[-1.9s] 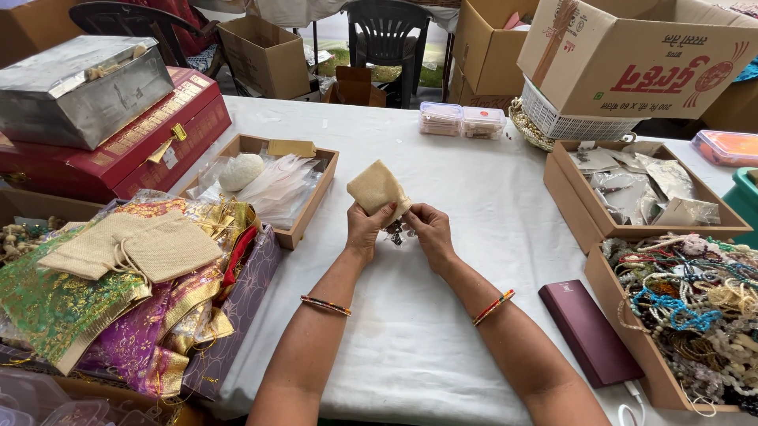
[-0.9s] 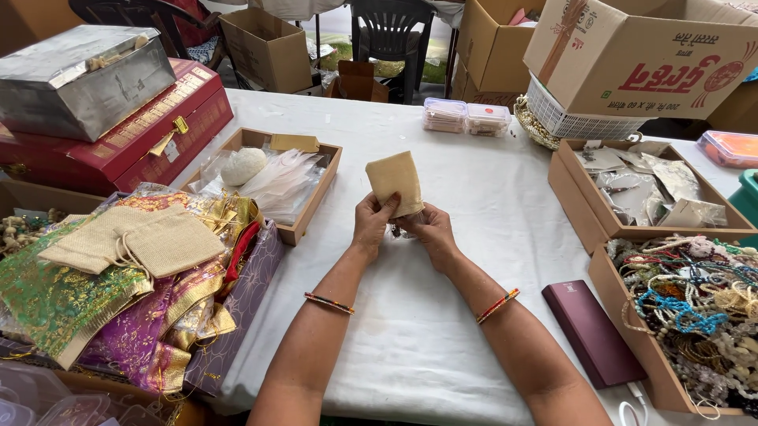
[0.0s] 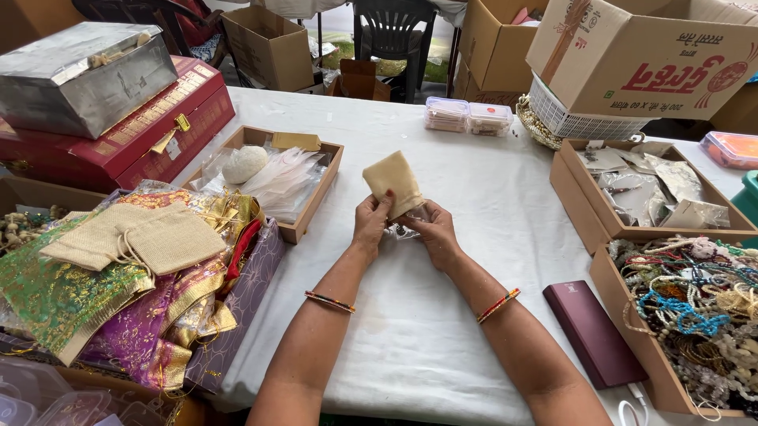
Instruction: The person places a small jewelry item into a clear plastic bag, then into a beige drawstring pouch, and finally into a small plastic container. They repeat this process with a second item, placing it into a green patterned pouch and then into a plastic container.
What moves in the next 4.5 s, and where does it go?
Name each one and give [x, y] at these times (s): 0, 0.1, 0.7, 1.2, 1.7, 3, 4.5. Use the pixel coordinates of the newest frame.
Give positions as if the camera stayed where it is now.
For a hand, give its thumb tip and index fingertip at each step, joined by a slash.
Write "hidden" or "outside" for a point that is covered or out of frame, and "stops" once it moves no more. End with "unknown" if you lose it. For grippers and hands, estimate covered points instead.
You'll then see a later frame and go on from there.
beige drawstring pouch: [394, 183] [397, 184] [405, 181] [389, 183] [396, 182] [404, 186] [412, 199]
left hand: [393, 191]/[395, 195] [392, 191]/[400, 196] [413, 203]/[409, 199] [394, 192]/[395, 191] [399, 197]/[398, 191] [407, 196]/[411, 206] [413, 204]/[415, 208]
right hand: [402, 217]/[404, 204] [405, 216]/[407, 205] [417, 207]/[424, 197] [415, 206]/[425, 203] [416, 208]/[427, 198] [414, 210]/[417, 202] [423, 204]/[432, 204]

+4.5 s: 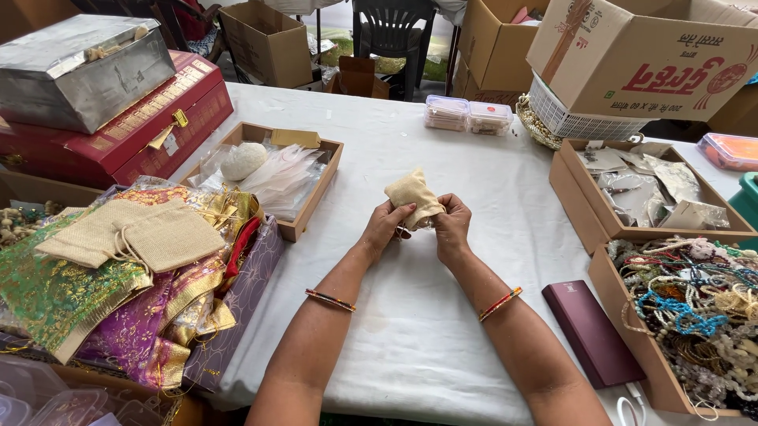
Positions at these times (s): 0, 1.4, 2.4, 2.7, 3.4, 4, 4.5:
beige drawstring pouch: [413, 198] [408, 195] [408, 211] [410, 209] [411, 208] [400, 222] [412, 215]
left hand: [414, 203]/[416, 207] [417, 213]/[405, 196] [404, 220]/[401, 216] [405, 227]/[402, 218] [407, 227]/[402, 221] [393, 210]/[389, 208] [408, 224]/[409, 196]
right hand: [424, 203]/[433, 203] [424, 210]/[424, 192] [409, 226]/[410, 215] [415, 223]/[419, 209] [418, 221]/[419, 208] [393, 241]/[395, 203] [417, 209]/[415, 205]

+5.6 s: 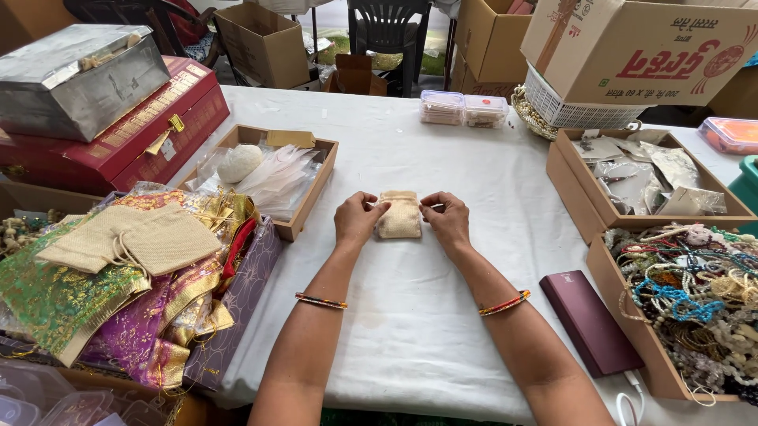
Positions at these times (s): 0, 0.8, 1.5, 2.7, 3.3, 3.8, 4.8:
beige drawstring pouch: [399, 215] [399, 225] [399, 222] [391, 213] [397, 214] [404, 213] [410, 227]
left hand: [390, 205]/[374, 203] [394, 206]/[394, 197] [398, 210]/[395, 195] [400, 204]/[392, 190] [397, 200]/[403, 193] [393, 203]/[398, 187] [391, 214]/[400, 212]
right hand: [421, 206]/[422, 204] [399, 211]/[400, 201] [398, 217]/[405, 210] [396, 208]/[398, 202] [399, 206]/[402, 196] [410, 201]/[423, 176] [419, 219]/[416, 211]

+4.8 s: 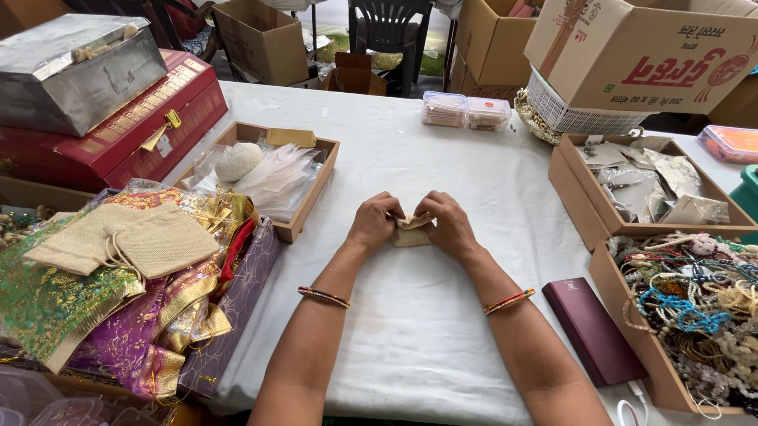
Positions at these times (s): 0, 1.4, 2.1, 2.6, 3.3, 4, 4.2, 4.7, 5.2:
beige drawstring pouch: [412, 231] [410, 223] [409, 199] [411, 206] [411, 214] [410, 227] [408, 225] [408, 218] [409, 215]
left hand: [393, 217]/[402, 215] [399, 222]/[401, 215] [400, 199]/[386, 189] [407, 210]/[393, 182] [407, 204]/[407, 202] [406, 208]/[405, 205] [405, 207]/[402, 204] [403, 199]/[398, 195] [306, 157]/[285, 134]
right hand: [421, 223]/[419, 215] [420, 225]/[420, 214] [427, 198]/[435, 185] [420, 204]/[416, 189] [421, 205]/[412, 190] [413, 208]/[404, 204] [411, 210]/[403, 204] [411, 209]/[403, 204] [421, 208]/[412, 202]

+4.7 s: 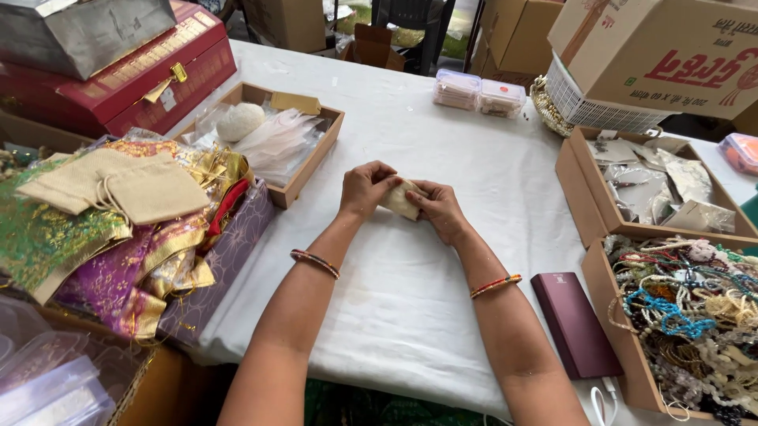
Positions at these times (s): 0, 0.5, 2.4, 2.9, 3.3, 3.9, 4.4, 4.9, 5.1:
beige drawstring pouch: [403, 199] [405, 197] [426, 181] [449, 176] [454, 171] [421, 206] [427, 206] [427, 209] [427, 200]
small clear plastic lidded container: hidden hidden [217, 59] [403, 167] [420, 190] [430, 200] [430, 199] [429, 209] [428, 200]
left hand: [399, 179]/[395, 175] [301, 126]/[282, 101] [265, 53]/[283, 46] [419, 176]/[379, 147] [414, 204]/[392, 150] [417, 228]/[420, 192] [422, 211]/[418, 200] [418, 236]/[415, 203] [420, 204]/[409, 186]
right hand: [407, 190]/[400, 185] [416, 190]/[410, 184] [436, 176]/[433, 170] [460, 173]/[459, 167] [465, 173]/[466, 161] [430, 199]/[431, 194] [430, 209]/[440, 193] [425, 225]/[438, 181] [430, 212]/[440, 176]

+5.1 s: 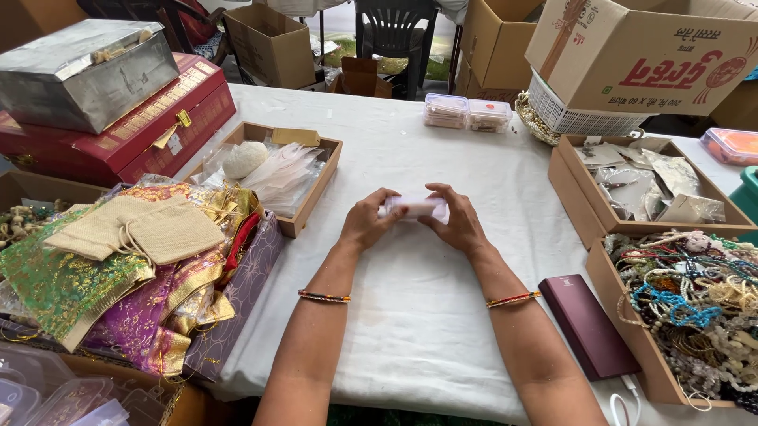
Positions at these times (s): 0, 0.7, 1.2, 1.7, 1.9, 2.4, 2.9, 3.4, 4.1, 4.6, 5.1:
small clear plastic lidded container: [416, 209] [416, 195] [414, 182] [488, 93] [497, 93] [503, 90] [469, 84] stops
thin pale beaded strand: hidden hidden hidden hidden hidden hidden hidden hidden [691, 240] [736, 180] [485, 187]
left hand: [410, 214]/[398, 199] [412, 225]/[400, 183] [430, 239]/[418, 242] [430, 227]/[413, 237] [430, 225]/[412, 236] [429, 228]/[412, 242] [417, 220]/[402, 231] [417, 225]/[403, 227] [436, 239]/[424, 240] [436, 239]/[423, 241] [387, 192]/[384, 188]
right hand: [419, 221]/[426, 187] [438, 208]/[434, 188] [433, 195]/[430, 183] [520, 108]/[515, 109] [526, 109]/[523, 106] [534, 110]/[528, 105] [513, 90]/[520, 73] [700, 171]/[716, 141] [699, 243]/[705, 233] outside [514, 159]/[524, 148]

